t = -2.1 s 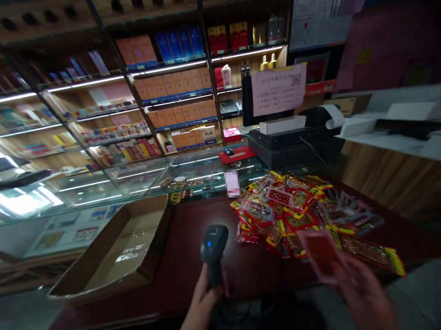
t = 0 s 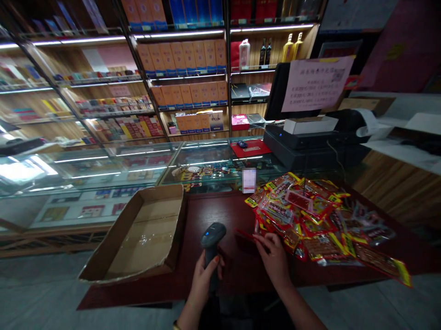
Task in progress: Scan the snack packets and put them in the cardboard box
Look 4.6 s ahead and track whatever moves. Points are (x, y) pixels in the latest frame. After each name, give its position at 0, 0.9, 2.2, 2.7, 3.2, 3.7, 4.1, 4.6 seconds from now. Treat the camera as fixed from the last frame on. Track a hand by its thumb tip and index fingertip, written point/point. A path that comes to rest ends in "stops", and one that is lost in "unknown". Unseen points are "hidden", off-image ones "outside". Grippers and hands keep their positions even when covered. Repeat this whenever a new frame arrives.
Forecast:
small red snack packet: (247, 240) (237, 240) (245, 239) (245, 240) (247, 239) (246, 238) (247, 237) (253, 231)
right hand: (258, 241)/(253, 236) (243, 249)/(243, 233) (252, 241)/(249, 236) (251, 242)/(248, 235) (253, 240)/(251, 235) (253, 239)/(251, 235) (252, 240)/(252, 234) (257, 234)/(254, 230)

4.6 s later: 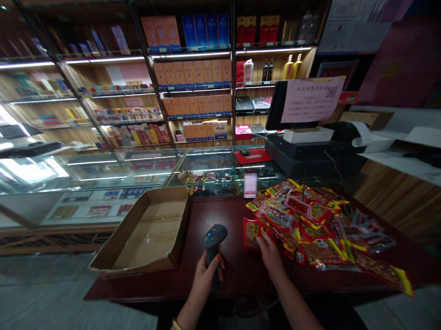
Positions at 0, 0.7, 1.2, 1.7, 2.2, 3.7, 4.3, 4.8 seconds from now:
black handheld barcode scanner: (214, 246) (216, 270) (215, 271) (200, 249) (203, 250) (212, 261) (212, 256) (211, 256)
small red snack packet: (252, 234) (241, 221) (242, 224) (170, 205) (162, 224) stops
narrow clear snack packet: hidden hidden hidden hidden (281, 213) (245, 225) stops
left hand: (220, 257)/(220, 258) (224, 282)/(222, 283) (220, 276)/(218, 280) (207, 254)/(207, 257) (209, 256)/(210, 258) (220, 268)/(217, 276) (219, 264)/(216, 270) (219, 267)/(215, 274)
right hand: (255, 236)/(253, 233) (246, 226)/(243, 224) (246, 228)/(244, 227) (181, 202)/(181, 199) (280, 215)/(280, 210) (242, 228)/(244, 228) stops

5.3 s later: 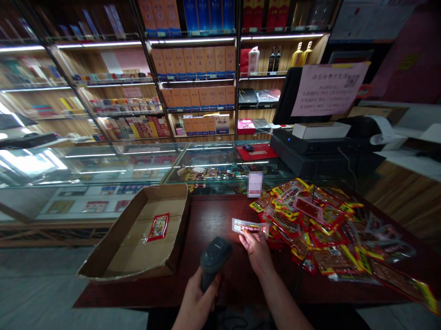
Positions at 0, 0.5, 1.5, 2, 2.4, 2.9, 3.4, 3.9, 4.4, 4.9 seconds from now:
black handheld barcode scanner: (214, 261) (213, 260) (219, 253) (220, 251) (223, 250) (213, 261) (221, 247) (225, 246) (226, 240) (214, 247)
left hand: (222, 274)/(217, 282) (223, 274)/(218, 278) (227, 266)/(224, 269) (228, 263)/(224, 266) (230, 264)/(228, 262) (222, 276)/(218, 277) (228, 259)/(224, 264) (232, 256)/(229, 260) (233, 250)/(230, 253) (224, 258)/(219, 263)

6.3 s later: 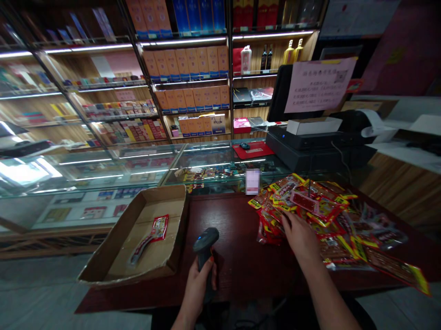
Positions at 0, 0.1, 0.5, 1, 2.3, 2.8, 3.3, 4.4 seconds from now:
black handheld barcode scanner: (205, 248) (206, 248) (206, 249) (215, 258) (208, 249) (210, 249) (222, 259) (210, 251)
narrow clear snack packet: (278, 212) (274, 209) (239, 224) (245, 225) (141, 248) stops
small red snack packet: hidden hidden hidden hidden (281, 219) (256, 215) (238, 220) (194, 213)
left hand: (213, 256)/(213, 255) (214, 256)/(213, 256) (215, 259)/(213, 264) (226, 270)/(224, 270) (218, 256)/(217, 260) (219, 259)/(217, 260) (230, 273)/(227, 270) (217, 258)/(216, 261)
right hand: (282, 217)/(281, 212) (278, 217)/(275, 211) (240, 226)/(240, 225) (246, 227)/(251, 218) (285, 216)/(286, 213) (257, 217)/(257, 212) (241, 221)/(240, 217) (195, 212)/(194, 208)

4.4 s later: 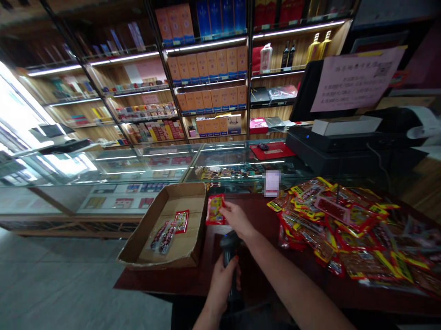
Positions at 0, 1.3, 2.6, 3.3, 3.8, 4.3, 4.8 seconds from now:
black handheld barcode scanner: (229, 247) (232, 246) (238, 251) (228, 257) (230, 246) (231, 247) (241, 254)
small red snack packet: (216, 209) (183, 239) stops
narrow clear snack packet: hidden (286, 220) (265, 219) (191, 227) (191, 234) stops
small red snack packet: hidden hidden hidden (288, 224) (287, 222) (264, 209) (262, 218)
left hand: (238, 255)/(235, 258) (240, 255)/(237, 256) (248, 262)/(246, 261) (237, 256)/(234, 261) (240, 256)/(237, 258) (241, 258)/(238, 259) (249, 269)/(245, 269)
right hand: (217, 208)/(215, 205) (286, 214)/(289, 213) (268, 218)/(268, 214) (192, 220)/(192, 216) (286, 224)/(289, 215) (268, 211)/(269, 207) (266, 219)/(263, 215)

